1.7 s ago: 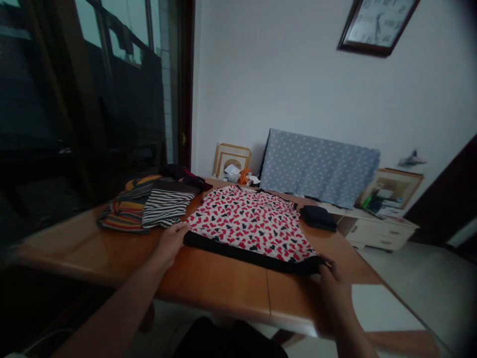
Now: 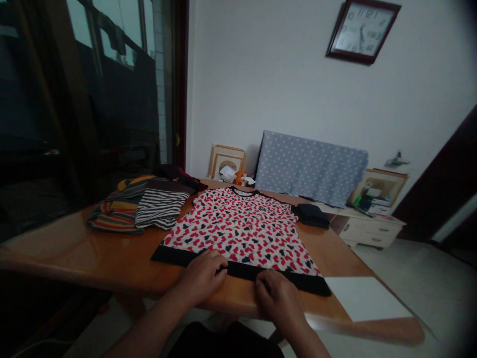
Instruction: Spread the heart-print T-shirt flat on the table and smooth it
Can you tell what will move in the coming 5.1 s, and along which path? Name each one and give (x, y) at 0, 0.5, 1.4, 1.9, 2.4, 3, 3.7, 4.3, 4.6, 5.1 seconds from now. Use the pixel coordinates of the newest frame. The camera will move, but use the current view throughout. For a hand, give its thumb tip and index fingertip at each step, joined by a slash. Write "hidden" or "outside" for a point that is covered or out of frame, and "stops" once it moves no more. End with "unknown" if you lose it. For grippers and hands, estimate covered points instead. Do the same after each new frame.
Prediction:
left hand: (223, 271)/(226, 270) (226, 240)/(226, 243) (231, 274)/(227, 280) (229, 269)/(225, 277) (222, 260)/(220, 270) (176, 239)/(168, 241) (178, 238)/(179, 237) (206, 267)/(210, 266) (207, 263)/(209, 267) (205, 260)/(210, 259)
right hand: (263, 282)/(258, 286) (261, 284)/(256, 282) (262, 276)/(261, 279) (274, 270)/(270, 271) (285, 284)/(280, 284) (275, 271)/(274, 275) (269, 273)/(268, 269) (250, 275)/(249, 276) (251, 273)/(250, 277) (253, 268)/(250, 267)

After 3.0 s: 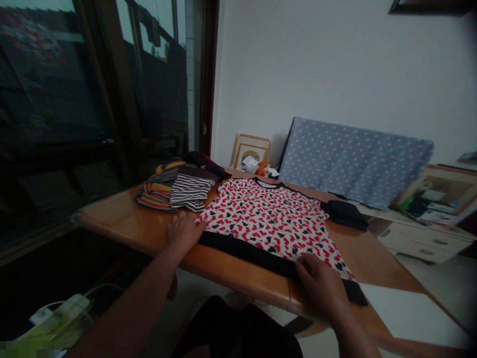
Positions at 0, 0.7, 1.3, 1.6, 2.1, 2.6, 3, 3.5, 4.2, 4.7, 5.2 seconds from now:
left hand: (203, 220)/(196, 221) (206, 219)/(206, 218) (231, 249)/(234, 248) (231, 245)/(233, 249) (230, 242)/(234, 243) (234, 214)/(234, 217) (237, 199)/(235, 200) (239, 201)/(237, 202) (238, 195)/(237, 196) (250, 210)/(248, 213) (249, 216)/(249, 215)
right hand: (300, 263)/(298, 267) (293, 265)/(291, 261) (273, 263)/(271, 264) (274, 261)/(273, 265) (277, 257)/(273, 256) (280, 236)/(278, 239) (275, 218)/(276, 225) (285, 217)/(285, 222) (287, 221)/(284, 219) (287, 225)/(284, 227) (295, 225)/(294, 226)

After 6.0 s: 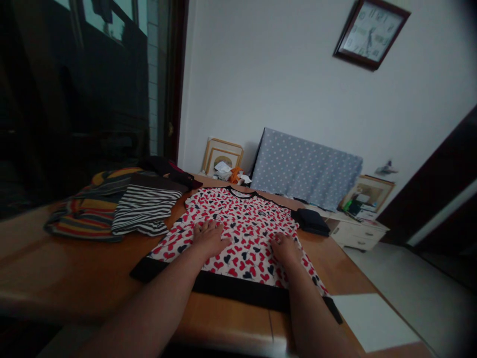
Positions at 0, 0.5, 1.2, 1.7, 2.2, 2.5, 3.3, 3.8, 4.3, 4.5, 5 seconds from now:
right hand: (274, 238)/(277, 236) (268, 246)/(269, 243) (270, 264)/(275, 253) (290, 269)/(296, 260) (291, 269)/(296, 260) (290, 269)/(296, 261) (291, 269)/(296, 260) (290, 269)/(296, 260) (291, 269)/(294, 262) (296, 269)/(296, 259) (313, 314)/(302, 296)

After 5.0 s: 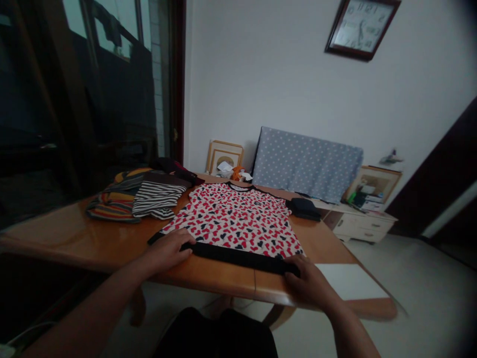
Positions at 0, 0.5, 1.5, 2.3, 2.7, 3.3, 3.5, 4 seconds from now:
heart-print T-shirt with black trim: (237, 222) (235, 224) (240, 235) (235, 223) stops
left hand: (191, 250)/(195, 246) (189, 251)/(190, 254) (195, 264)/(187, 269) (180, 198)/(179, 195) (170, 188)/(171, 190) (167, 187)/(165, 189) (157, 178)/(155, 180) unknown
right hand: (291, 274)/(284, 263) (299, 272)/(293, 271) (279, 272)/(285, 279) (227, 216)/(229, 225) (229, 223)/(229, 229) stops

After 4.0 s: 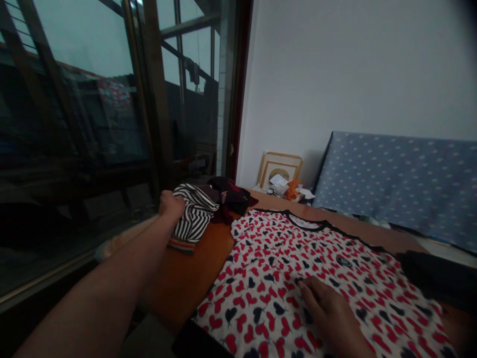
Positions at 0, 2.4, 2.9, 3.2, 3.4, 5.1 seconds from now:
heart-print T-shirt with black trim: (307, 280) (298, 265) (300, 267) hidden hidden (297, 276)
right hand: (301, 287)/(300, 296) (304, 278)/(302, 286) (305, 281)/(302, 289) (307, 279)/(304, 288) stops

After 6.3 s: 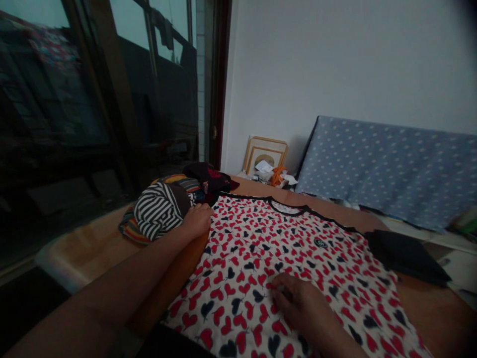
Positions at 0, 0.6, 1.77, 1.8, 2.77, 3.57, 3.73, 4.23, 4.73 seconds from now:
heart-print T-shirt with black trim: (282, 268) (285, 273) (282, 285) (282, 286) (277, 302) (279, 302) stops
right hand: (279, 293)/(273, 292) (280, 302)/(272, 300) (284, 344)/(274, 317) (285, 345)/(276, 317) outside outside outside outside outside

